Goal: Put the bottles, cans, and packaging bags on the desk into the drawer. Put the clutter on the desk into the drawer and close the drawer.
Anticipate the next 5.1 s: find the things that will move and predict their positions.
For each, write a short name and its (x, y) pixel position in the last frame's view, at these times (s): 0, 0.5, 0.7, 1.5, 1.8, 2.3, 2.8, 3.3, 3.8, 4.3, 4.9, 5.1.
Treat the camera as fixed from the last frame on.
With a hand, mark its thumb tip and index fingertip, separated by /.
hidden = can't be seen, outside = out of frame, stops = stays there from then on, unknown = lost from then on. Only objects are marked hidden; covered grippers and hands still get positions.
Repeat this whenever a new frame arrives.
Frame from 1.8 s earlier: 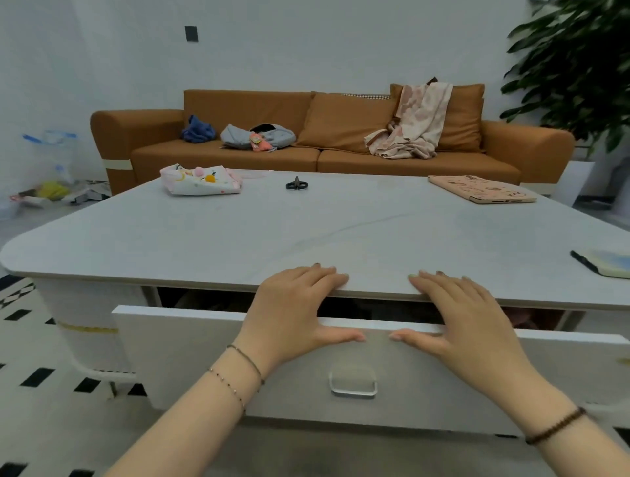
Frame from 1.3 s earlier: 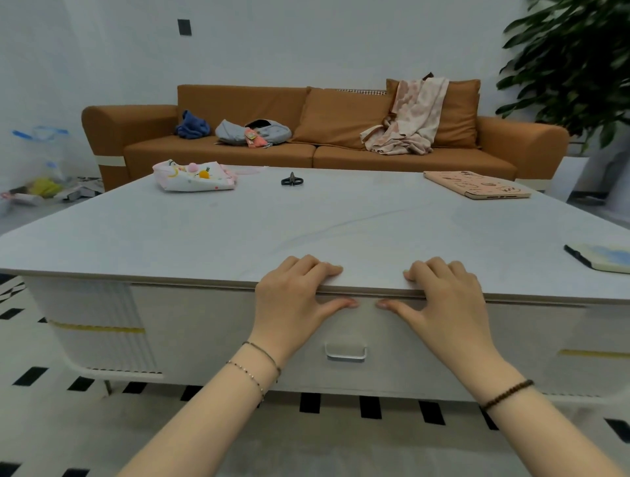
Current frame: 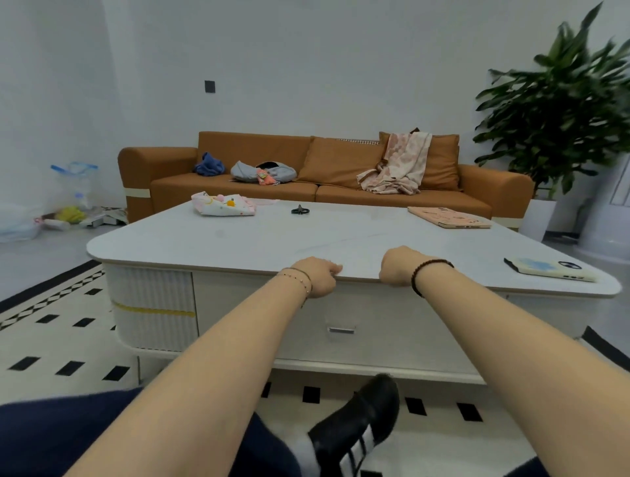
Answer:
left hand: (324, 276)/(338, 265) (302, 182)/(303, 176) (302, 169)/(302, 150) outside outside outside outside outside outside outside (180, 12)/(185, 6) (207, 25)/(213, 20)
right hand: (387, 270)/(389, 279) (324, 181)/(317, 174) (330, 168)/(328, 155) outside outside outside outside outside outside outside (185, 12)/(198, 11) (210, 23)/(223, 21)

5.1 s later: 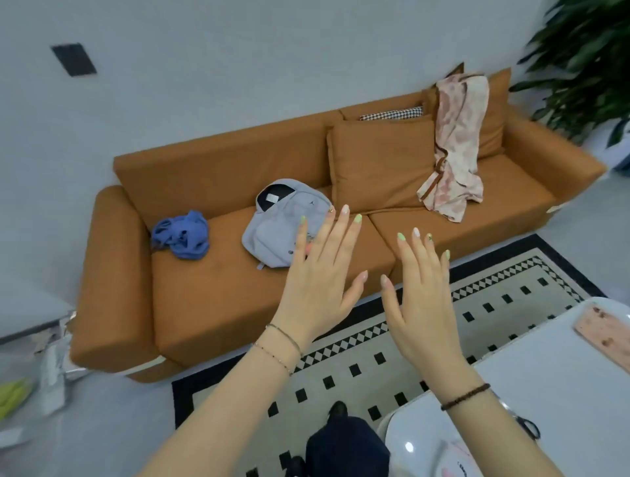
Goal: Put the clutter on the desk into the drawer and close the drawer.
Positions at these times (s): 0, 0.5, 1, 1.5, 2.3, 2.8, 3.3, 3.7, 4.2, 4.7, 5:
white drawer with handle: hidden (482, 356) (482, 356) (482, 356) (487, 360) (489, 362) (487, 344) (486, 344) (474, 332) (462, 317) (464, 315)
left hand: (363, 268)/(351, 219) (487, 177)/(491, 141) (606, 175)/(629, 154) outside (550, 337)/(554, 347) (503, 330)/(498, 330) (496, 329)/(500, 340) (497, 333)/(503, 342) (486, 322)/(486, 329) (474, 310)/(477, 306) (471, 316)/(474, 318)
right hand: (388, 275)/(403, 237) (519, 183)/(543, 168) (626, 180)/outside outside (534, 335)/(542, 343) (479, 340)/(492, 356) (487, 332)/(483, 333) (486, 342)/(489, 348) (474, 331)/(474, 332) (459, 318)/(459, 321) (470, 312)/(467, 319)

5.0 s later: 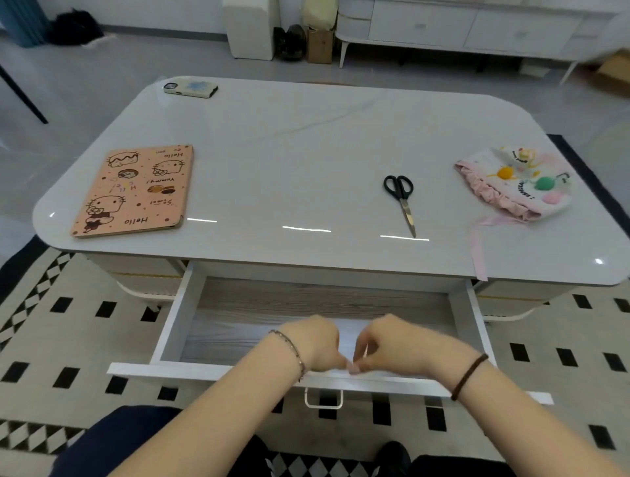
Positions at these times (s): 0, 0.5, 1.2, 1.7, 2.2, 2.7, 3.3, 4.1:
white and pink fabric pouch: (515, 182) (515, 182) (503, 204) (434, 266) (443, 283) (436, 251) (406, 334) (408, 333)
left hand: (350, 359)/(329, 353) (346, 241)/(350, 247) (351, 243)/(352, 254) (392, 268)/(386, 275) (435, 269)/(450, 262) (397, 236)/(387, 239) (363, 321)/(354, 310) (372, 332)/(390, 314)
right hand: (348, 368)/(354, 361) (458, 230)/(456, 221) (486, 219)/(492, 228) (412, 317)/(406, 308) (454, 264)/(452, 288) (494, 251)/(494, 237) (456, 325)/(452, 317) (429, 331)/(412, 300)

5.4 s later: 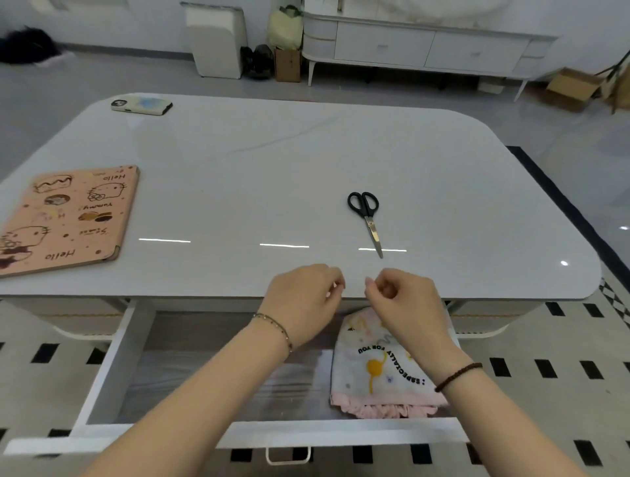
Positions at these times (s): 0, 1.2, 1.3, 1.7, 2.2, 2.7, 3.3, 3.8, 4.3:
black-handled scissors: (368, 218) (313, 309) (316, 337) (296, 377) (313, 365) (310, 375) (278, 392) stops
pink Hello Kitty tablet: (67, 218) (67, 218) (67, 218) (67, 218) (67, 218) (67, 218) (67, 218) (67, 218) (87, 228)
left hand: (341, 282)/(343, 284) (303, 326)/(298, 313) (307, 360)/(282, 346) (297, 389)/(291, 391) (295, 376)/(294, 383) (297, 379)/(288, 385) (168, 258)/(181, 263) (32, 264)/outside (43, 266)/(22, 279)
right hand: (367, 279)/(379, 303) (353, 297)/(355, 299) (352, 304)/(353, 306) (314, 370)/(321, 380) (326, 374)/(327, 376) (329, 368)/(331, 373) (250, 298)/(240, 298) (101, 259)/(127, 237) (126, 227)/(145, 228)

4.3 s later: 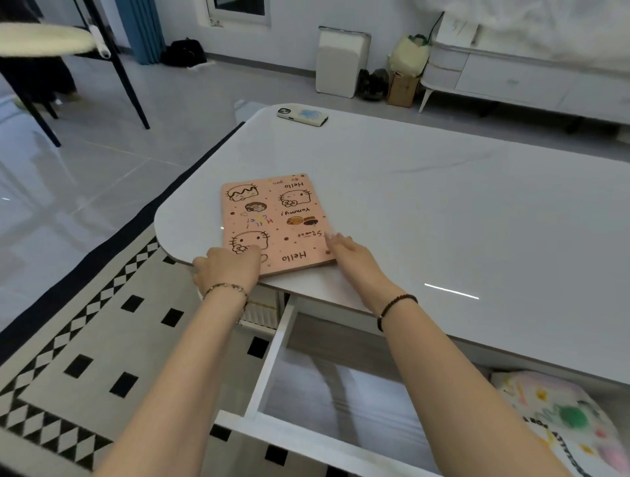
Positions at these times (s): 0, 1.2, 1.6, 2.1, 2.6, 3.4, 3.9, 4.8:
pink Hello Kitty tablet: (276, 223) (438, 356) (398, 392) (365, 380) (360, 386) (357, 369) stops
left hand: (249, 252)/(223, 258) (335, 326)/(349, 344) (316, 366)/(320, 392) (299, 358)/(302, 371) (298, 372)/(295, 374) (319, 241)/(337, 251) (300, 171)/(292, 154) (288, 124)/(277, 114)
right hand: (328, 233)/(327, 234) (570, 395)/(517, 380) (492, 431)/(471, 434) (424, 406)/(430, 417) (409, 422)/(418, 423) (399, 252)/(397, 267) (329, 168)/(336, 151) (301, 123)/(318, 114)

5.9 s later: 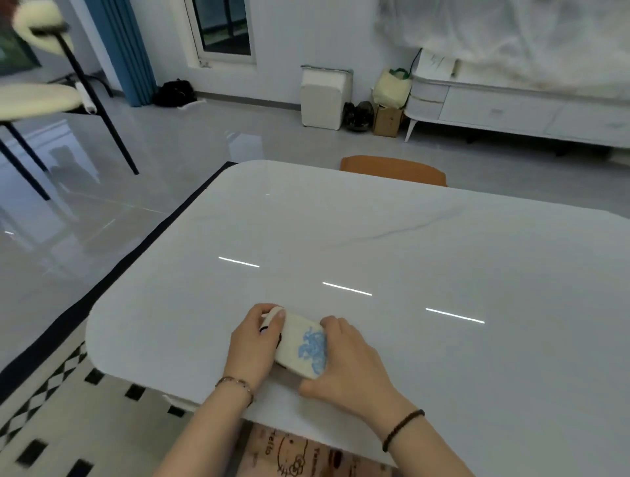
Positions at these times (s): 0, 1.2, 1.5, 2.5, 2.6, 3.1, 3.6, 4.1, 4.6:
white drawer with handle: (345, 464) (345, 464) (345, 464) outside outside outside outside outside outside
phone in cream and blue case: (298, 343) outside outside outside outside hidden hidden hidden hidden
left hand: (278, 312)/(282, 312) outside outside/(297, 474) outside outside outside/(403, 438) (356, 451)/(379, 403) (381, 470)/(387, 407) (418, 228)/(414, 165)
right hand: (298, 381)/(318, 341) outside outside outside outside outside/(470, 457) outside/(456, 424) outside/(438, 406) (580, 257)/(608, 183)

